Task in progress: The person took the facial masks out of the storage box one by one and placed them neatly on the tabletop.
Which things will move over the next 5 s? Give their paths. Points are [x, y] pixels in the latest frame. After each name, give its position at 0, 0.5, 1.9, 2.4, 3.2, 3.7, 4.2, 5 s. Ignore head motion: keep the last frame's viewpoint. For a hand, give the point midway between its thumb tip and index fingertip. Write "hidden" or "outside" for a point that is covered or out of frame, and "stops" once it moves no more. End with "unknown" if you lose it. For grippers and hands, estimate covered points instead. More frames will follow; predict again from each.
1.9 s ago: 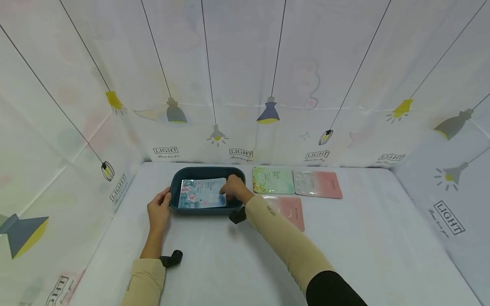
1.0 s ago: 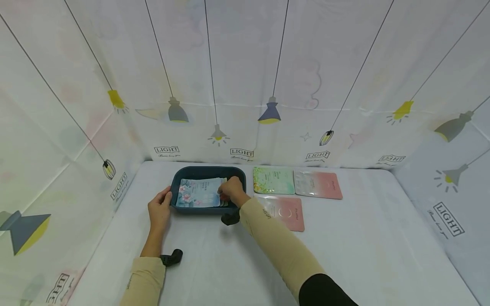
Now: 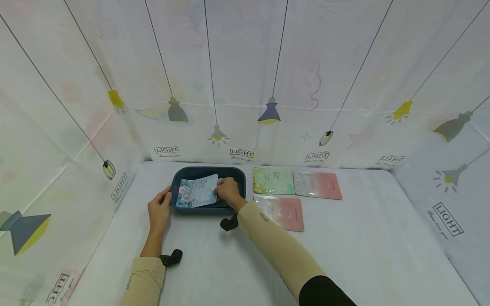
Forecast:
blue floral facial mask packet: [198, 191] [200, 189] [220, 183] [233, 182] [264, 183] [284, 189] [303, 197] [327, 212]
right hand: [222, 189] [224, 186] [243, 178] [256, 178] [289, 178] [307, 184] [329, 194] [354, 208]

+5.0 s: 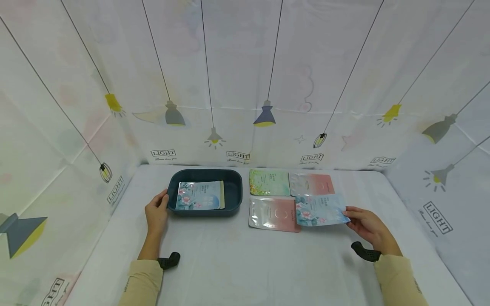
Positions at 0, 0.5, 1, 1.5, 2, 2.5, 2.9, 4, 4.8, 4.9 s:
right hand: [348, 208] [348, 216] [349, 220] [341, 211] [319, 195] [306, 185] [294, 183] [253, 175] [227, 182] [225, 186]

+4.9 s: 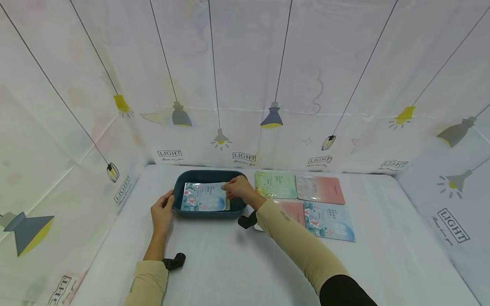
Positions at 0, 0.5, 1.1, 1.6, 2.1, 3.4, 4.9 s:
blue floral facial mask packet: [204, 196] [204, 196] [200, 195] [201, 192] [206, 188] [223, 179] [273, 200]
right hand: [230, 187] [226, 199] [224, 194] [223, 189] [229, 184] [248, 178] [300, 201]

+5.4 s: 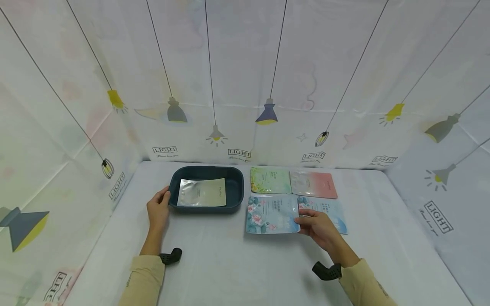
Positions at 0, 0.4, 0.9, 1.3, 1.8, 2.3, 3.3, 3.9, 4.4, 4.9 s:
blue floral facial mask packet: [273, 214] [272, 225] [279, 238] [280, 246] [280, 245] [272, 240] stops
right hand: [299, 213] [300, 224] [303, 236] [305, 246] [307, 250] [306, 238] [265, 181] [233, 180] [226, 189] [226, 191]

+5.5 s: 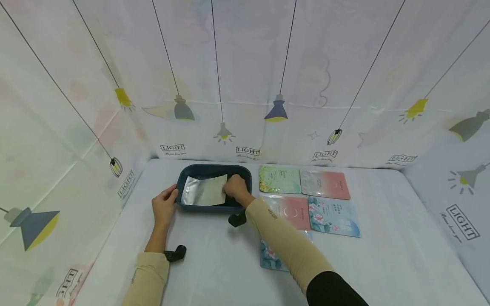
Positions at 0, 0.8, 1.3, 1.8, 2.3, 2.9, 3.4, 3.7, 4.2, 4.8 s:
beige and silver facial mask packet: [205, 190] [208, 187] [212, 185] [215, 184] [223, 183] [239, 182] [262, 183] [278, 188] [299, 202] [325, 228]
right hand: [232, 190] [231, 183] [236, 180] [240, 178] [248, 177] [267, 177] [291, 180] [307, 185] [331, 200] [355, 227]

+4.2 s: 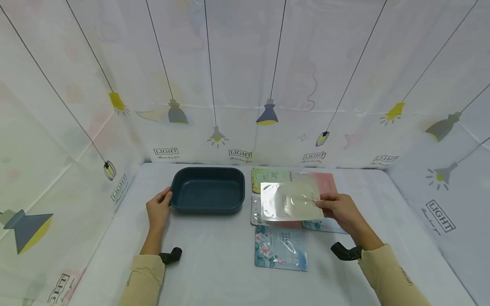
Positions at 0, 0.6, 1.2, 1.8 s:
beige and silver facial mask packet: [291, 201] [316, 225] [326, 242] [326, 250]
right hand: [320, 198] [343, 224] [353, 242] [355, 252]

